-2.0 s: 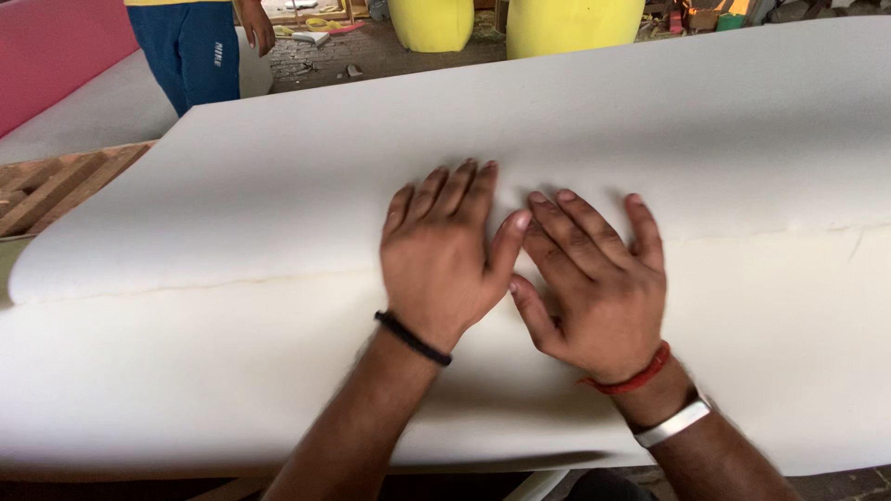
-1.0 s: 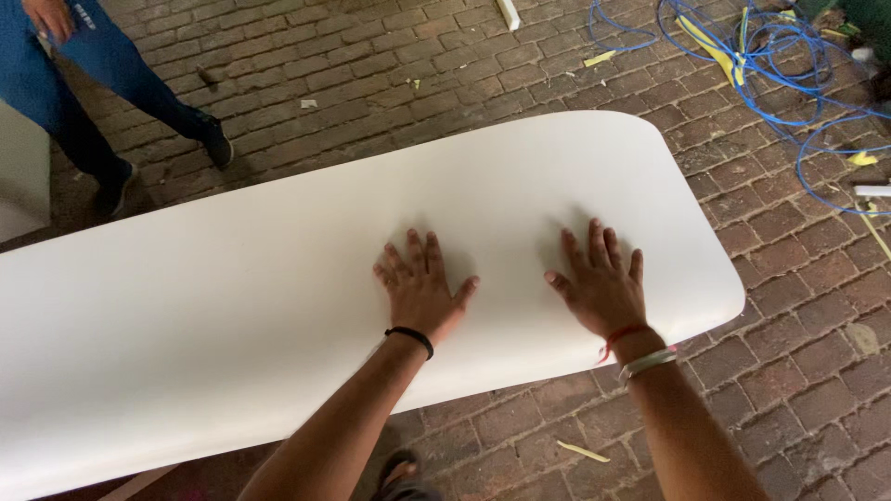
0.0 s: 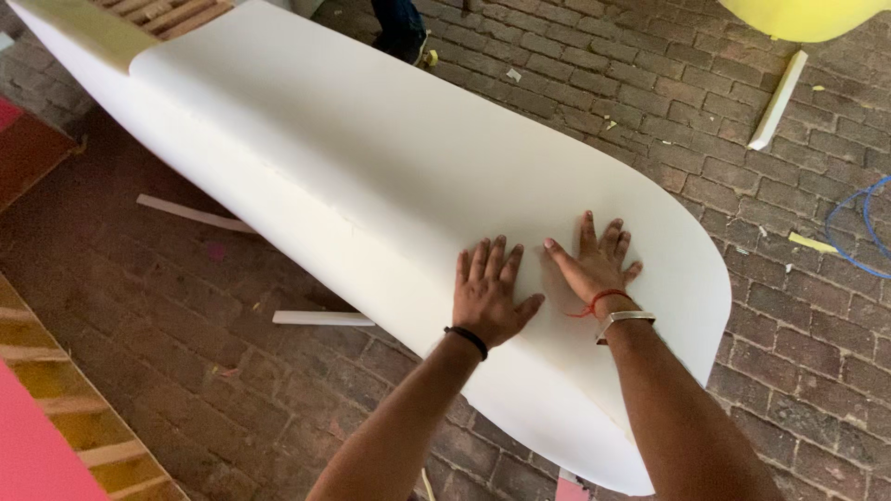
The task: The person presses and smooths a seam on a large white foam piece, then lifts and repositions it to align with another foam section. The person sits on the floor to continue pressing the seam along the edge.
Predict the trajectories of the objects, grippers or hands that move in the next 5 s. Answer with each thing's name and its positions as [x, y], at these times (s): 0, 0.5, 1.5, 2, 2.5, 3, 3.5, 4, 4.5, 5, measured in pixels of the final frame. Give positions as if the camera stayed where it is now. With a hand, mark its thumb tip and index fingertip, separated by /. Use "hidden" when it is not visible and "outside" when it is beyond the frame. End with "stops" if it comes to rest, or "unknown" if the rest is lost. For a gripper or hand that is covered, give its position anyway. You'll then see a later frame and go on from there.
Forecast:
large white foam-covered sofa piece: [397, 209] [397, 209] [465, 136] [500, 164] [512, 168] [534, 184] [545, 179] [522, 175] [486, 163] [452, 141]
left hand: [539, 299]/[515, 245] [540, 275]/[517, 227] [604, 247]/[564, 249] [663, 280]/[618, 282] [610, 283]/[597, 319] [607, 312]/[601, 345] [606, 292]/[592, 332] [539, 241]/[523, 289] [489, 207]/[472, 256] [508, 167]/[475, 158]
right hand: [545, 242]/[589, 213] [543, 230]/[584, 197] [669, 108]/[681, 70] [652, 213]/[643, 193] [662, 209]/[653, 197] [668, 171]/[680, 169] [677, 171]/[664, 173] [612, 147]/[618, 141] [559, 123]/[565, 119] [511, 111]/[526, 103]

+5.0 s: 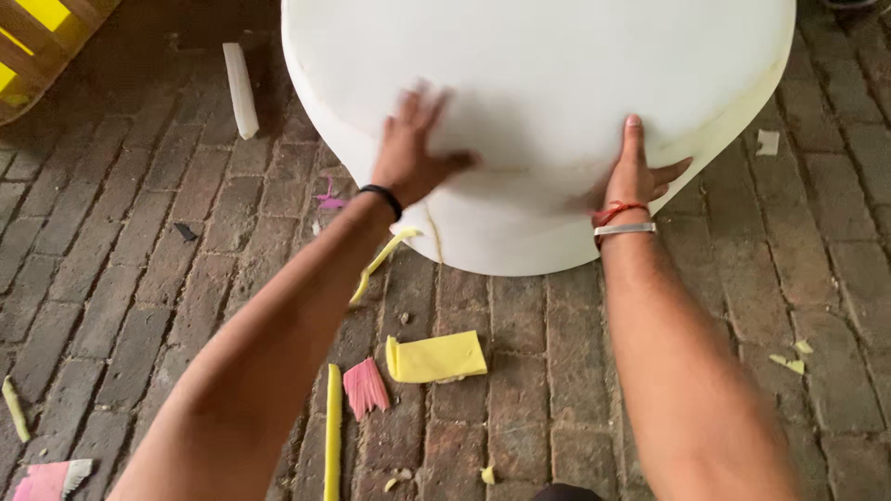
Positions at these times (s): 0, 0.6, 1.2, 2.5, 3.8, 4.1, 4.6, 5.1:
large white foam-covered sofa piece: [536, 97] [541, 71] [523, 85] outside stops
left hand: [487, 166]/[447, 77] [494, 197]/[506, 93] [506, 194]/[522, 88] [499, 85]/[484, 24] [625, 97]/[606, 29] [651, 66]/outside [683, 25]/outside [678, 23]/outside
right hand: [634, 114]/[699, 160] [628, 90]/[684, 142] [550, 127]/[601, 75] [562, 117]/[607, 93] [706, 45]/[777, 29] [708, 56]/[782, 38] outside outside

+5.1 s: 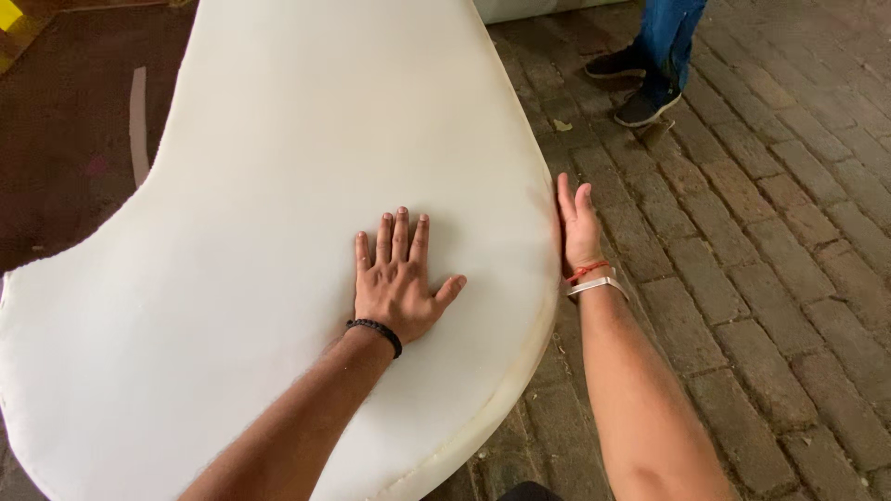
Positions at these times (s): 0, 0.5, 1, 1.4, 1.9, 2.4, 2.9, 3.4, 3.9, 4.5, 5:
left hand: [459, 276]/[419, 215] [460, 275]/[420, 213] [472, 296]/[428, 230] [439, 267]/[422, 227] [412, 271]/[410, 243] [510, 190]/[496, 210] [455, 9]/[450, 20] outside outside outside outside
right hand: [592, 183]/[556, 173] [502, 220]/[549, 188] [499, 247]/[542, 208] [490, 281]/[530, 245] [514, 273]/[515, 281] [586, 98]/[580, 121] outside/[501, 13] outside outside outside outside

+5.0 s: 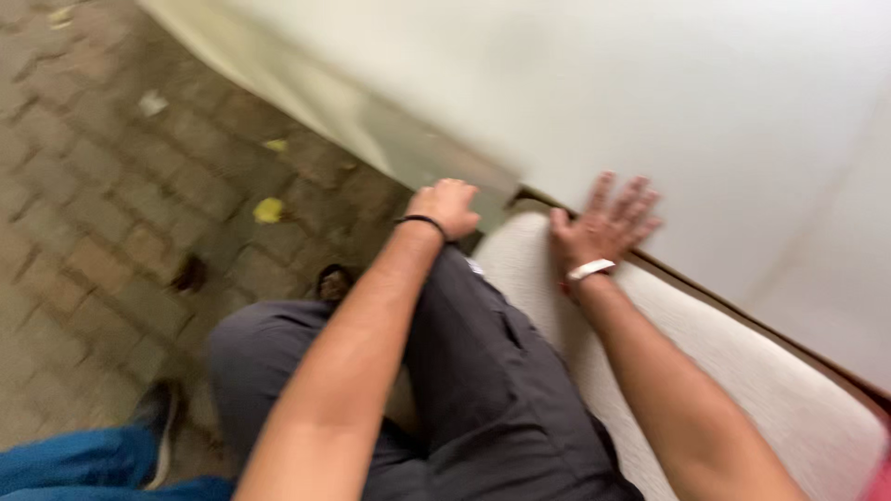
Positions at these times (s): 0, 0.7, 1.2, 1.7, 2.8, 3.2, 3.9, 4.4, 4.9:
left hand: [467, 216]/[467, 196] [539, 231]/[544, 189] [519, 227]/[528, 196] [512, 217]/[525, 206] [515, 218]/[523, 206] [536, 211]/[545, 199] [547, 228]/[554, 200] [551, 231]/[559, 198] [556, 240]/[568, 195]
right hand: [555, 205]/[615, 160] [639, 259]/[696, 220] outside outside outside [695, 260]/[765, 239] [618, 239]/[678, 200] stops

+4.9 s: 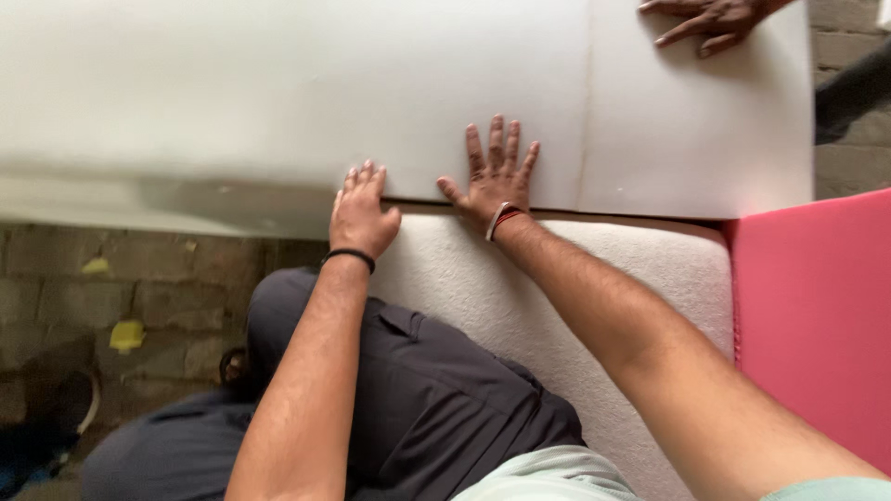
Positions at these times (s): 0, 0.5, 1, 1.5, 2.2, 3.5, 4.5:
left hand: [391, 211]/[381, 165] [387, 209]/[377, 161] [389, 204]/[377, 155] [385, 198]/[376, 155] [330, 177]/[326, 160] [401, 223]/[387, 177] [631, 179]/[625, 121]
right hand: [440, 180]/[471, 122] [444, 180]/[475, 123] [484, 55]/[545, 5] unknown

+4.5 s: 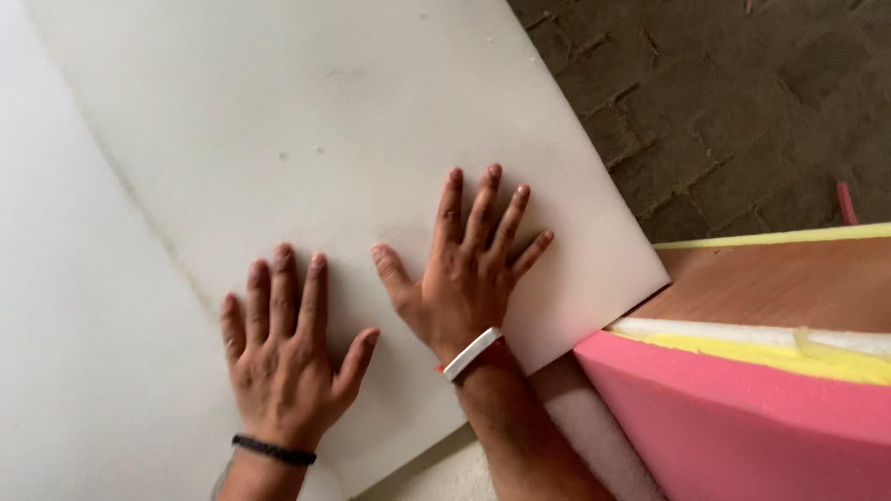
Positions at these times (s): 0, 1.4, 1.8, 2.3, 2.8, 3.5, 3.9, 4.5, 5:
left hand: [371, 327]/[312, 256] outside/[105, 475] outside outside/[74, 495] outside/[82, 489] outside/[92, 478] [131, 489]/[111, 471] [157, 487]/[92, 482] outside/[93, 492]
right hand: [381, 251]/[463, 173] outside/[164, 400] outside outside/[104, 473] outside/[112, 468] outside/[110, 468] outside/[115, 464] outside/[114, 466] outside/[111, 477]

